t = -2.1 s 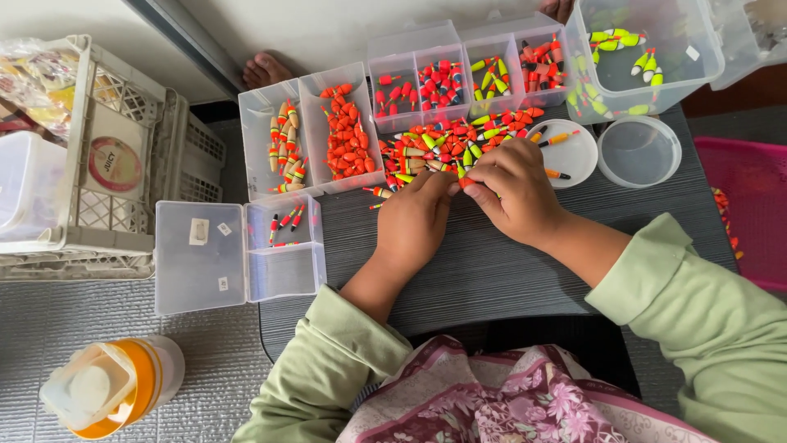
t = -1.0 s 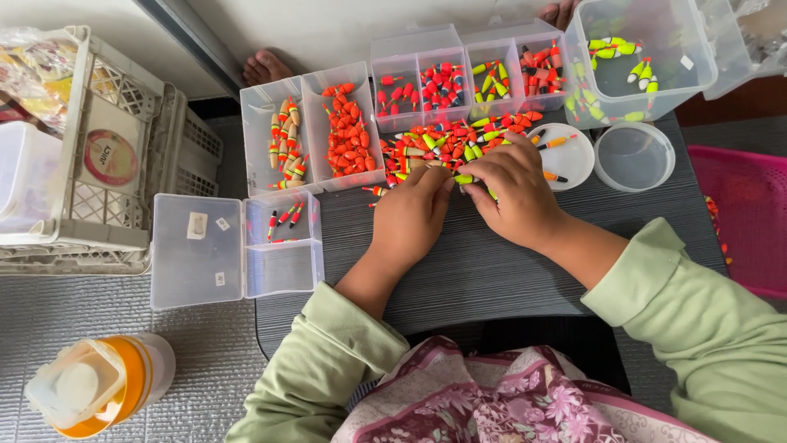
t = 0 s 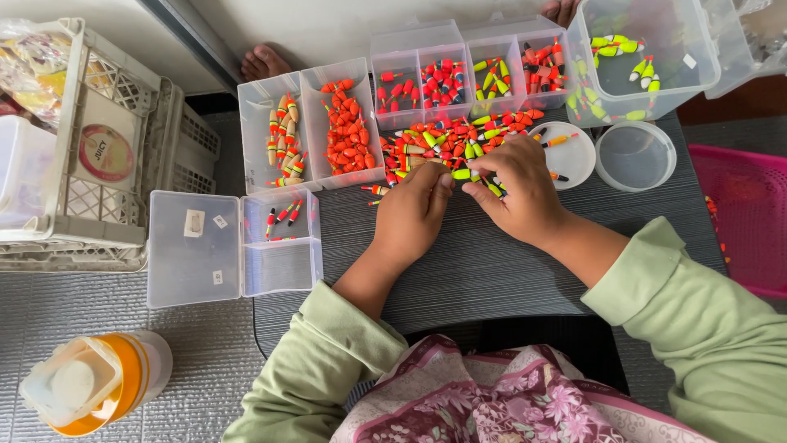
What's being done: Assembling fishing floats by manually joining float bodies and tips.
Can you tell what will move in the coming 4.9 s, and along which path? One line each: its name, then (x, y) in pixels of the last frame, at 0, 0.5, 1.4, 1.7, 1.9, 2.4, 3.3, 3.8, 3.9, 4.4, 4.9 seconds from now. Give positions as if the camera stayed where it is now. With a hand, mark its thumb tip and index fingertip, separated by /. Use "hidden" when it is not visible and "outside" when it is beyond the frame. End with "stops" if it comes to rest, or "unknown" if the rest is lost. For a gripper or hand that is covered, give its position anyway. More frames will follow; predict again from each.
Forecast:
right hand: (464, 186)/(470, 163) (465, 185)/(471, 168) (467, 185)/(476, 177) (466, 187)/(471, 172) (466, 187)/(469, 169) (467, 187)/(471, 170) (467, 188)/(474, 179) (622, 67)/(651, 48) (617, 73)/(635, 59) (495, 199)/(501, 187) (480, 181)/(481, 167)

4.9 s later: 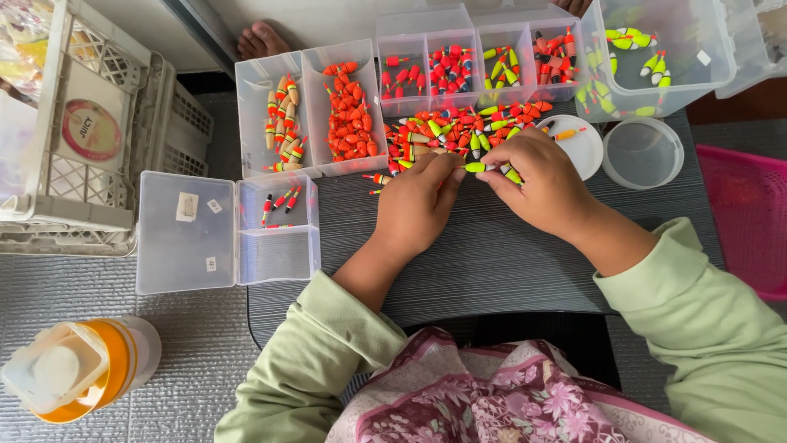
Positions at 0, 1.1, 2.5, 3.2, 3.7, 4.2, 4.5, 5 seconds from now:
yellow and white fishing float: (477, 167) (475, 159) (478, 171) (475, 169) (477, 172) (483, 175) (592, 69) hidden
left hand: (457, 175)/(462, 167) (457, 170)/(459, 166) (462, 178)/(467, 169) (460, 171)/(462, 176) (464, 174)/(464, 181) (467, 184)/(472, 173) (459, 168)/(452, 136) (459, 174)/(462, 156)
right hand: (485, 172)/(487, 158) (480, 170)/(483, 150) (486, 166)/(489, 175) (481, 176)/(484, 160) (480, 175)/(486, 166) (491, 166)/(495, 188) (599, 82)/(609, 87) (534, 212)/(542, 201)

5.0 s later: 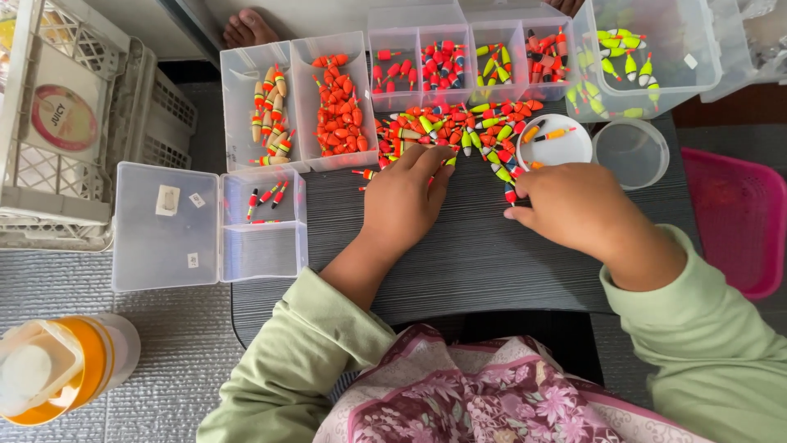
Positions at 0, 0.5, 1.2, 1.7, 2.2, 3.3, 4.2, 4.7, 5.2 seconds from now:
round red and dark blue fishing float: (510, 196) (460, 184) (454, 163) (456, 166) (450, 170) (463, 173) (469, 185) (467, 178) (465, 162)
left hand: (448, 171)/(450, 153) (455, 180)/(452, 174) (449, 175)/(446, 157) (450, 178)/(448, 160) (452, 176)/(450, 163) (460, 177)/(460, 169) (464, 187)/(468, 179) (461, 177)/(468, 169) (466, 171)/(461, 147)
right hand: (520, 209)/(528, 199) (473, 188)/(469, 172) (469, 156)/(459, 171) (470, 158)/(462, 174) (463, 165)/(457, 187) (485, 175)/(483, 188) (492, 183)/(486, 182) (486, 170)/(484, 170) (483, 160)/(482, 171)

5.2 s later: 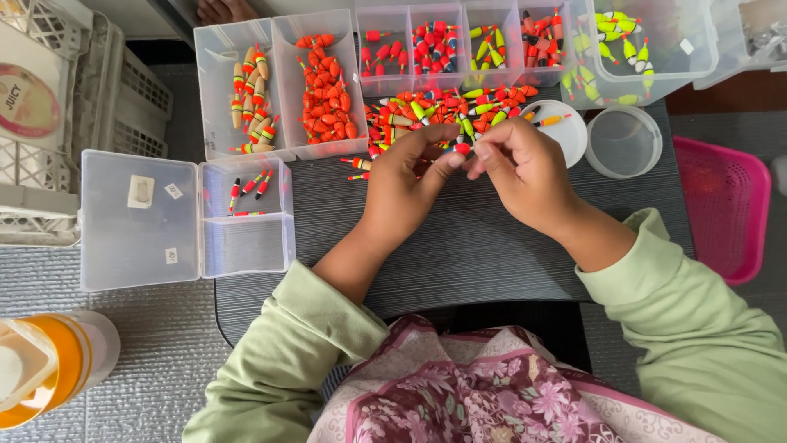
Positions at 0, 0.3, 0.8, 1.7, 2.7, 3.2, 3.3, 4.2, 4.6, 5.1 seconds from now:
round red and dark blue fishing float: (464, 148) (458, 151) (463, 76) hidden hidden hidden hidden hidden hidden hidden
long orange-red fishing float with black end: hidden hidden (524, 179) (486, 192) hidden hidden hidden (451, 137) stops
left hand: (461, 158)/(456, 133) (452, 157)/(451, 144) (427, 147)/(408, 111) (464, 201)/(469, 172) (428, 156)/(429, 151) (417, 151)/(417, 142) (416, 140)/(417, 134) (435, 142)/(433, 133) (430, 143)/(438, 134) (432, 137)/(430, 138)
right hand: (479, 147)/(478, 158) (474, 147)/(472, 159) (482, 76)/(481, 74) (494, 201)/(501, 189) (677, 216)/(705, 219) (670, 221)/(700, 226) (668, 216)/(704, 225) (452, 142)/(454, 122) (458, 143)/(456, 128) (464, 144)/(462, 120)

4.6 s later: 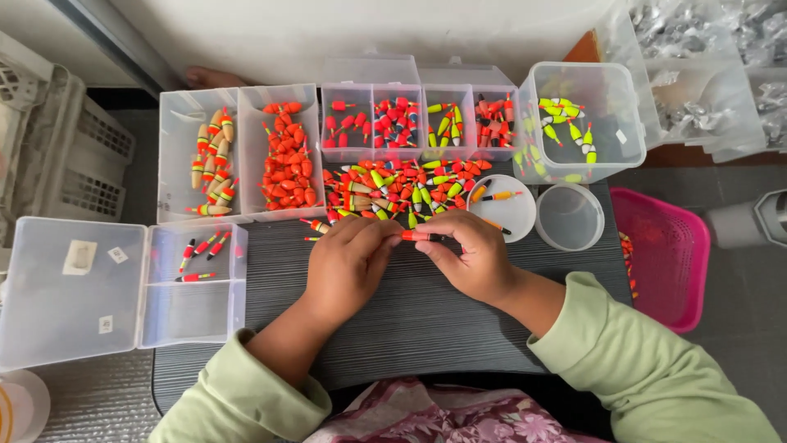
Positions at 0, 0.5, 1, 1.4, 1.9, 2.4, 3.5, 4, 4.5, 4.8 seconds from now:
long orange-red fishing float with black end: (417, 236) (415, 237) (400, 249) (402, 250) (400, 251) (402, 247) (404, 259) (402, 259) (404, 263) (444, 213)
left hand: (393, 237)/(401, 229) (394, 235)/(393, 234) (382, 242)/(381, 241) (382, 244)/(383, 245) (384, 242)/(381, 244) (390, 249)/(384, 247) (389, 250)/(391, 253) (387, 246)/(388, 252) (389, 251)/(391, 254) (381, 246)/(386, 239)
right hand: (419, 240)/(418, 227) (425, 240)/(423, 222) (413, 251)/(416, 235) (410, 255)/(416, 229) (406, 257)/(413, 228) (407, 254)/(413, 230) (414, 262)/(416, 246) (408, 265)/(416, 242) (411, 261)/(417, 250) (448, 213)/(457, 199)

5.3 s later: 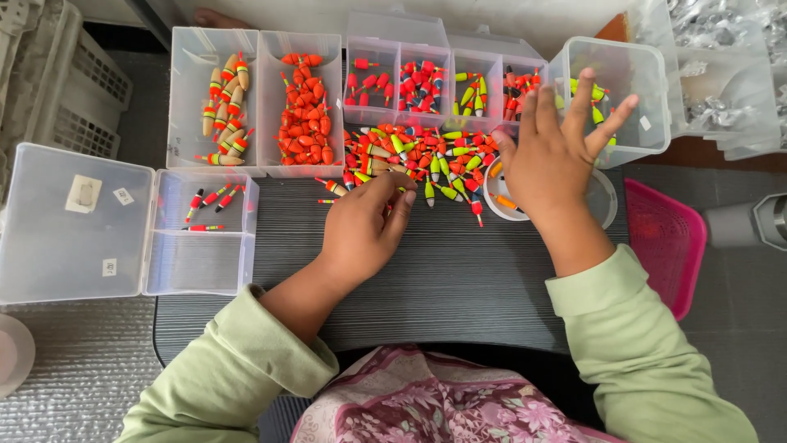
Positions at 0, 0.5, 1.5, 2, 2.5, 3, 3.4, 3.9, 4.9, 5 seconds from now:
long orange-red fishing float with black end: (501, 136) (524, 114) stops
left hand: (407, 198)/(407, 188) (401, 191)/(404, 187) (409, 195)/(409, 197) (412, 197)/(414, 200) (415, 201)/(418, 201) (412, 199)/(412, 200) (414, 201)/(415, 200) (413, 198)/(414, 198) (412, 196)/(411, 195) (411, 194)/(408, 193)
right hand: (495, 129)/(535, 96) (453, 204)/(464, 180) (426, 205)/(433, 191) (433, 201)/(437, 185) (436, 202)/(431, 184) (426, 210)/(433, 181) stops

